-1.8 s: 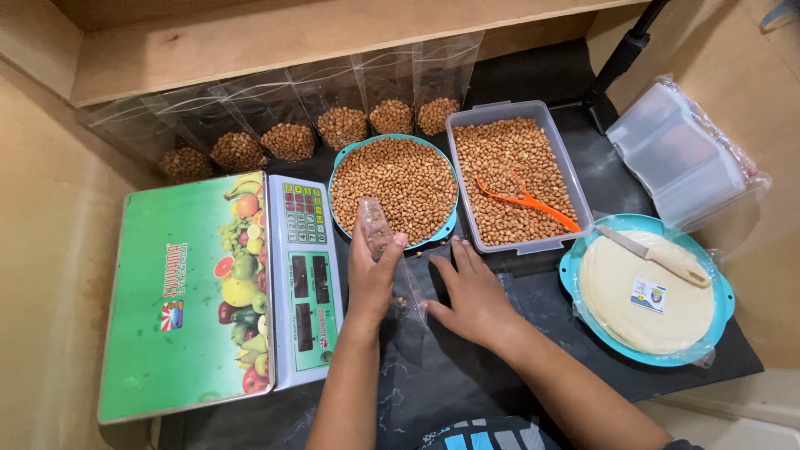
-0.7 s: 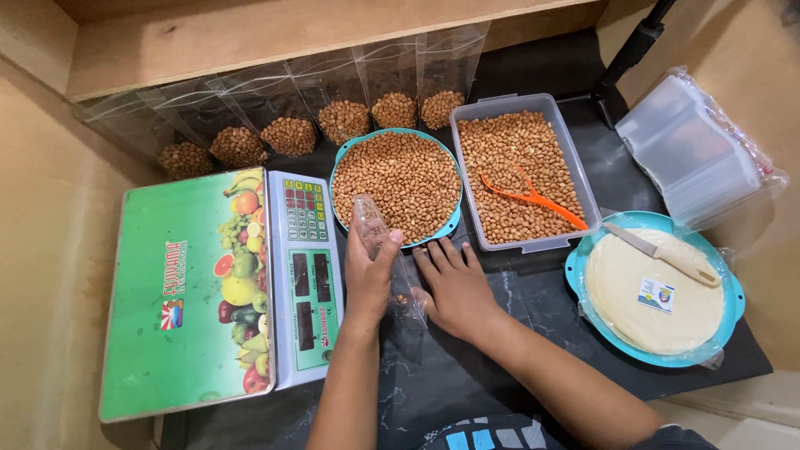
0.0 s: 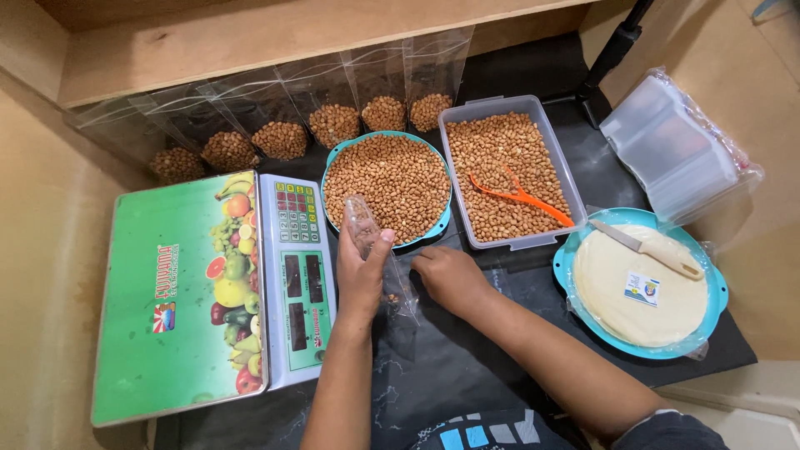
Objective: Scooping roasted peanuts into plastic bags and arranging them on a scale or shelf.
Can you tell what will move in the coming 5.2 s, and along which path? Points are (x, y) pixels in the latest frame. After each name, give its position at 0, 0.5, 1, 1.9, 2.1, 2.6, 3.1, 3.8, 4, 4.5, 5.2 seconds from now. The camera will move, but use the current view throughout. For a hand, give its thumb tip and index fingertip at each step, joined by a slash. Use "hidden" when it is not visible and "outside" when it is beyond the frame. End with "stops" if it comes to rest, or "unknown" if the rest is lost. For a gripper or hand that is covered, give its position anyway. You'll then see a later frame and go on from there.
clear plastic bag: (381, 259) (381, 257) (393, 260) (380, 257) (384, 258) (507, 257) (549, 221) (461, 164) (471, 154) (465, 162) (445, 175)
left hand: (389, 235)/(353, 202) (389, 241)/(351, 205) (398, 248)/(360, 203) (377, 247)/(336, 215) (371, 250)/(340, 213) (525, 272)/(453, 183) (584, 300)/(535, 146) (454, 201)/(412, 104) (428, 170)/(423, 104) (436, 146)/(414, 112) (489, 208)/(476, 118)
right hand: (423, 274)/(420, 271) (490, 216)/(484, 200) (462, 279)/(455, 275) (430, 275)/(416, 263) (440, 284)/(421, 270) (540, 317)/(543, 230) (546, 258)/(557, 160) (517, 205)/(519, 129) (517, 217)/(519, 111) (510, 217)/(494, 152) (485, 180)/(486, 153)

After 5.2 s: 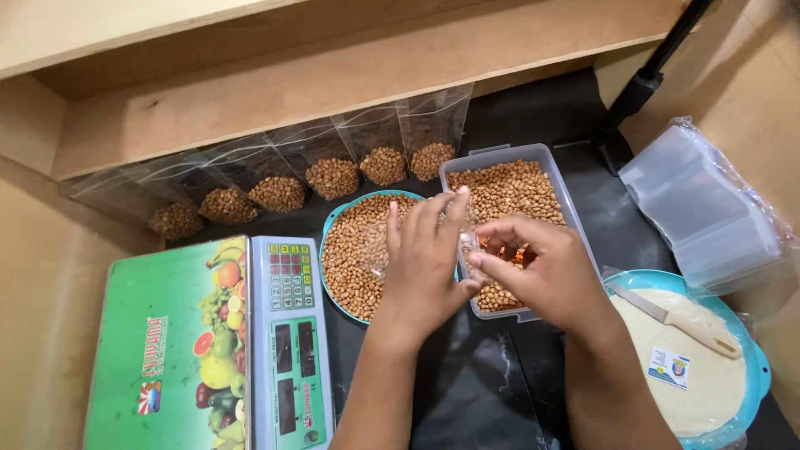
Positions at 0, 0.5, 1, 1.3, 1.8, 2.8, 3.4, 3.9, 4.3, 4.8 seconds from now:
clear plastic bag: (431, 250) (436, 226) (467, 163) (473, 177) (465, 183) (490, 202) (487, 205) (493, 212) (486, 198) (491, 195)
left hand: (483, 283)/(464, 191) (500, 265)/(439, 174) (429, 228)/(383, 169) (450, 226)/(429, 184) (428, 218)/(415, 185) (436, 217)/(435, 188) (443, 220)/(440, 190) (442, 218)/(444, 192) (431, 212)/(432, 187) (433, 214)/(432, 187)
right hand: (475, 259)/(477, 227) (489, 225)/(483, 226) (535, 190)/(526, 198) (540, 189)/(531, 195) (527, 194)/(521, 208) (525, 233)/(533, 224) (530, 226)/(551, 222) (520, 243)/(544, 250) (497, 251)/(508, 245) (508, 228)/(538, 190)

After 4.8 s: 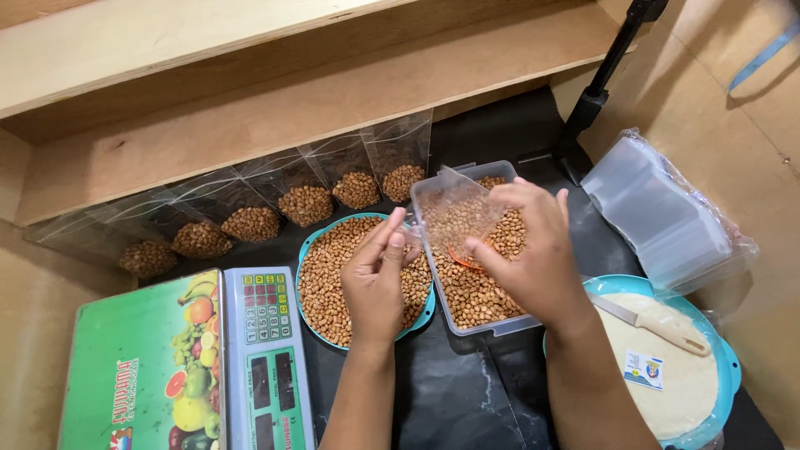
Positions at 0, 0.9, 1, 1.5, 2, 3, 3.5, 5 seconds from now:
clear plastic bag: (450, 215) (464, 234) (459, 230) (448, 228) (456, 228) (477, 230) (458, 228) (448, 238)
left hand: (397, 237)/(395, 211) (424, 256)/(425, 252) (427, 256)/(429, 254) (433, 257)/(441, 253) (442, 256)/(446, 251) (448, 259)/(448, 253) (449, 255)/(443, 248) (459, 260)/(452, 268)
right hand: (468, 245)/(491, 207) (508, 241)/(515, 224) (507, 242)/(514, 226) (492, 239)/(497, 228) (503, 232)/(507, 225) (527, 234)/(531, 223) (503, 261)/(485, 243) (491, 240)/(494, 237)

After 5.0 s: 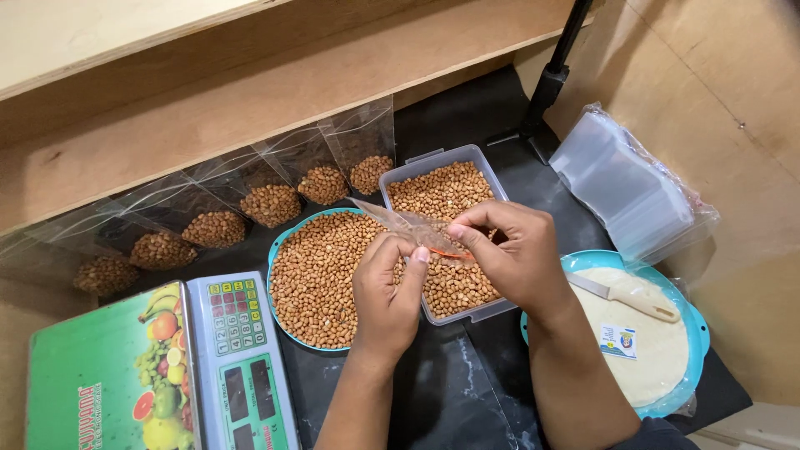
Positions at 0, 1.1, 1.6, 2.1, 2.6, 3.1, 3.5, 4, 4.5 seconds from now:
clear plastic bag: (412, 230) (373, 258) (410, 277) (436, 285) (427, 263) (441, 260) (446, 264) (442, 261) (438, 260)
left hand: (425, 252)/(419, 260) (279, 254)/(339, 207) (464, 328)/(368, 223) (485, 331)/(408, 225) (476, 288)/(401, 220) (488, 300)/(427, 220) (478, 290)/(430, 220) (476, 294)/(422, 218) (477, 289)/(416, 217)
right hand: (456, 229)/(459, 225) (458, 280)/(450, 268) (436, 322)/(425, 228) (450, 325)/(423, 239) (464, 269)/(461, 228) (460, 255)/(457, 243) (466, 251)/(462, 242) (464, 255)/(459, 242) (465, 249)/(460, 233)

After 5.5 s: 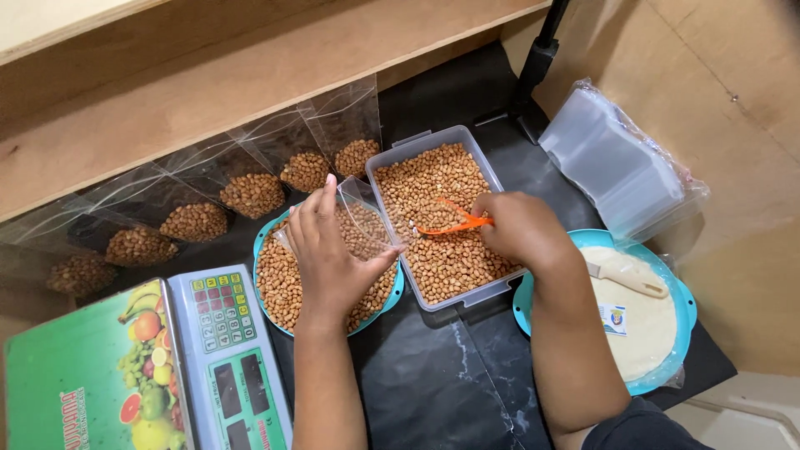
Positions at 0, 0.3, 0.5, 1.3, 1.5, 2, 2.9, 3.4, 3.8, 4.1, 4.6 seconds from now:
clear plastic bag: (352, 221) (350, 219) (346, 219) (343, 219) (356, 232) (390, 232) (402, 242) (404, 240) (400, 232) (388, 229) (380, 232)
orange plastic scoop: (465, 222) (475, 198) (494, 196) (456, 216) (474, 200) (459, 209) (432, 234) (427, 241) (444, 224) (440, 218) (422, 225)
left hand: (405, 253)/(332, 179) (400, 248)/(324, 177) (397, 248)/(318, 177) (392, 249)/(318, 176) (402, 260)/(339, 179) (432, 268)/(375, 187) (450, 261)/(412, 188) (450, 261)/(421, 192) (445, 261)/(396, 182) (441, 257)/(390, 182) (422, 241)/(393, 190)
right hand: (489, 232)/(478, 219) (497, 209)/(489, 196) (515, 206)/(516, 197) (482, 218)/(476, 208) (507, 208)/(501, 198) (495, 211)/(490, 201) (456, 235)/(445, 227) (459, 249)/(441, 235) (474, 233)/(468, 219) (466, 226)/(464, 212) (447, 234)/(433, 219)

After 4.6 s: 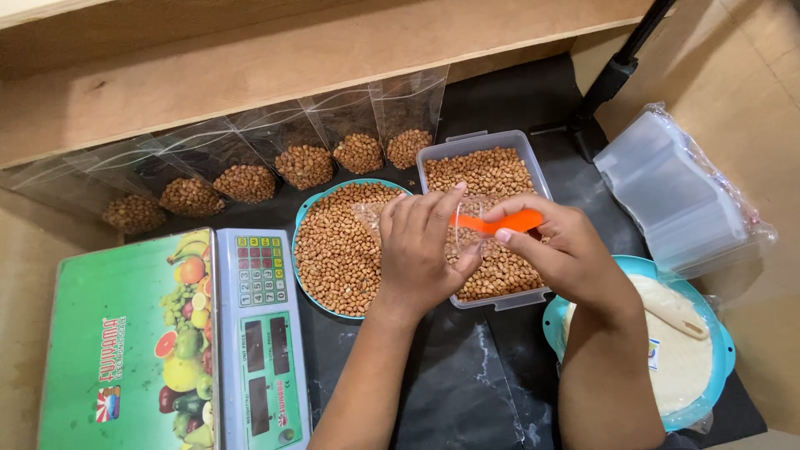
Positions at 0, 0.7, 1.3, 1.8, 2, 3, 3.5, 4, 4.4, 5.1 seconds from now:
clear plastic bag: (438, 225) (459, 200) (478, 191) (482, 193) (483, 189) (477, 193) (481, 190) (484, 200) (480, 213) (480, 216)
orange plastic scoop: (481, 225) (492, 197) (518, 189) (522, 191) (525, 189) (503, 205) (508, 200) (512, 201) (501, 209) (508, 210)
left hand: (476, 241)/(461, 185) (406, 198)/(365, 165) (397, 201)/(400, 184) (392, 202)/(399, 202) (392, 202)/(399, 201) (397, 202)/(400, 192) (412, 208)/(404, 179) (394, 199)/(400, 180) (398, 207)/(396, 177) (387, 202)/(399, 197)
right hand: (504, 238)/(492, 221) (535, 204)/(522, 193) (578, 196)/(561, 184) (575, 201)/(562, 190) (574, 200)/(562, 187) (564, 212)/(540, 206) (572, 198)/(542, 200) (581, 191)/(550, 199) (571, 202)/(541, 202) (563, 218)/(537, 210)

